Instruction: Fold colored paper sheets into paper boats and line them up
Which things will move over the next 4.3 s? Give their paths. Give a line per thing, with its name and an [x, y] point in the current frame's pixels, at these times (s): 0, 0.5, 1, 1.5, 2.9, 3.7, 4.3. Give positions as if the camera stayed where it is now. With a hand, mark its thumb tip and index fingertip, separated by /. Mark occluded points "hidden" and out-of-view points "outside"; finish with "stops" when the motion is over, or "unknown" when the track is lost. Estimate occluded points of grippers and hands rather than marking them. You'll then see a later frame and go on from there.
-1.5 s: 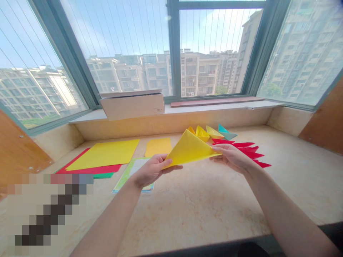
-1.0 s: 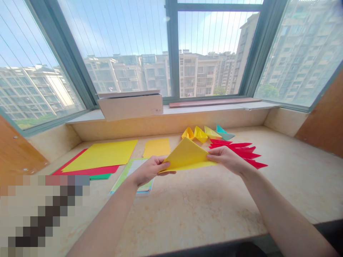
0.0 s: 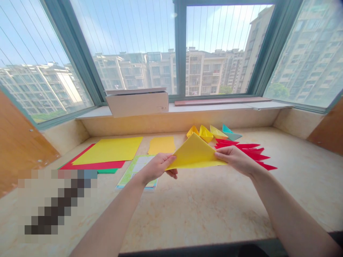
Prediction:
yellow paper folded into a triangle: [195, 153] [190, 146] [190, 147] [188, 143] [198, 145] [197, 154] [196, 154]
left hand: [178, 157]/[181, 165] [175, 150]/[177, 147] [176, 152]/[172, 152] [166, 144]/[171, 146] [176, 152]/[176, 150] [176, 154]/[172, 148] [176, 150]/[177, 145]
right hand: [214, 154]/[209, 156] [213, 147]/[212, 143] [214, 148]/[215, 149] [219, 154]/[210, 147] [224, 140]/[220, 141] [217, 145]/[211, 140] [214, 144]/[211, 146]

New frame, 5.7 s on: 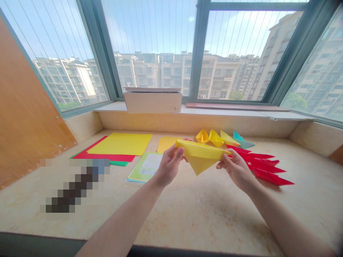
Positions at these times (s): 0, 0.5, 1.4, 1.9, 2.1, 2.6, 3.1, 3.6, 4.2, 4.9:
yellow paper folded into a triangle: [200, 156] [201, 144] [205, 145] [205, 140] [205, 139] [206, 141] [202, 153] [201, 157] [203, 164] [202, 171]
left hand: [183, 147]/[190, 142] [181, 143]/[182, 138] [184, 150]/[182, 141] [184, 150]/[177, 142] [184, 150]/[174, 140] [184, 149]/[175, 144] [184, 149]/[178, 138] [185, 159]/[185, 151] [187, 164]/[192, 164] [189, 169]/[198, 158]
right hand: [224, 155]/[222, 154] [224, 162]/[222, 156] [231, 153]/[232, 145] [232, 154]/[233, 149] [231, 153]/[233, 145] [236, 150]/[227, 145] [224, 156]/[217, 148] [218, 164]/[213, 153] [219, 164]/[214, 164] [223, 165]/[217, 167]

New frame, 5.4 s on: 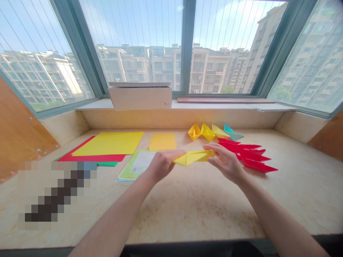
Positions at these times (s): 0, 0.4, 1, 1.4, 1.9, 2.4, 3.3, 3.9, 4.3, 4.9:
yellow paper folded into a triangle: [190, 158] [189, 159] [187, 156] [188, 154] [200, 140] [200, 140] [199, 140] [197, 142] [198, 142] [205, 144]
left hand: [180, 158]/[187, 154] [183, 161]/[181, 166] [184, 160]/[184, 161] [187, 161]/[187, 157] [173, 144]/[187, 146] [184, 154]/[188, 144] [181, 155]/[185, 150] [180, 146]/[182, 146] [181, 147]/[184, 147] [191, 152]/[190, 151]
right hand: [210, 157]/[205, 148] [210, 156]/[205, 152] [211, 164]/[205, 155] [210, 154]/[208, 153] [224, 143]/[223, 144] [224, 143]/[222, 143] [222, 142]/[221, 142] [217, 146]/[216, 143] [218, 142]/[222, 144] [201, 155]/[195, 148]

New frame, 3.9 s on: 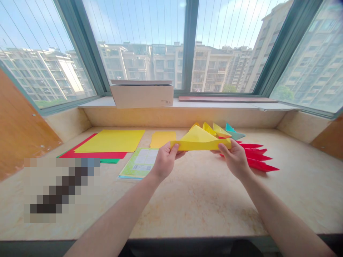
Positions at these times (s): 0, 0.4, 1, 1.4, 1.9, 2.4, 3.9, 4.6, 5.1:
yellow paper folded into a triangle: [198, 140] [199, 140] [206, 142] [207, 141] [206, 140] [198, 136] [195, 139] [193, 153] [195, 172]
left hand: [181, 144]/[183, 144] [182, 145]/[185, 145] [192, 150]/[191, 149] [196, 153]/[191, 155] [193, 152]/[184, 141] [186, 150]/[188, 147] [183, 149]/[185, 147] [177, 154]/[177, 156] unknown
right hand: [218, 144]/[218, 141] [220, 141]/[223, 143] [202, 153]/[196, 146] [205, 149]/[198, 145] [211, 147]/[205, 141] [224, 143]/[220, 133] [224, 141]/[223, 138] [212, 152]/[211, 153] [208, 163]/[204, 165]

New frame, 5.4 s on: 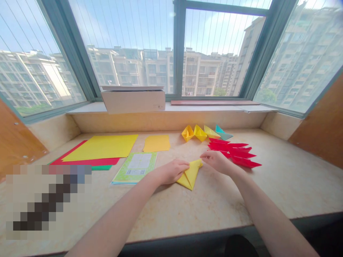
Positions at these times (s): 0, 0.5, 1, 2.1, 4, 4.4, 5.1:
yellow paper folded into a triangle: [189, 174] [190, 177] [190, 178] [189, 178] [183, 172] [183, 170] [182, 173]
left hand: [184, 172]/[190, 172] [191, 171]/[200, 166] [192, 170]/[203, 165] unknown
right hand: [203, 159]/[201, 161] [200, 164]/[205, 165] [203, 163]/[202, 165] [198, 163]/[197, 162] [186, 190]/[185, 166] [190, 182]/[185, 166] [190, 182]/[185, 173]

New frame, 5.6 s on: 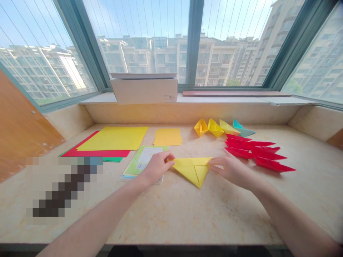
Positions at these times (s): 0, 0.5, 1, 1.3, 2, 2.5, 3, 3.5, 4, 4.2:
yellow paper folded into a triangle: [195, 169] [193, 165] [195, 155] [197, 151] [197, 154] [195, 166] [195, 171] [192, 171] [190, 191] [182, 182]
left hand: [174, 163]/[175, 161] [174, 158]/[175, 154] [169, 146]/[171, 148] [170, 148]/[174, 152] [170, 156]/[175, 158] [167, 154]/[170, 151] [162, 155]/[167, 154] [160, 151]/[164, 155] [178, 160]/[182, 158] [179, 155]/[179, 152]
right hand: [212, 167]/[207, 169] [210, 157]/[207, 153] [216, 146]/[212, 142] [222, 145]/[217, 144] [224, 152]/[220, 151] [220, 158]/[218, 149] [220, 164]/[212, 155] [221, 164]/[212, 164] [208, 177]/[205, 181] [199, 180]/[198, 184]

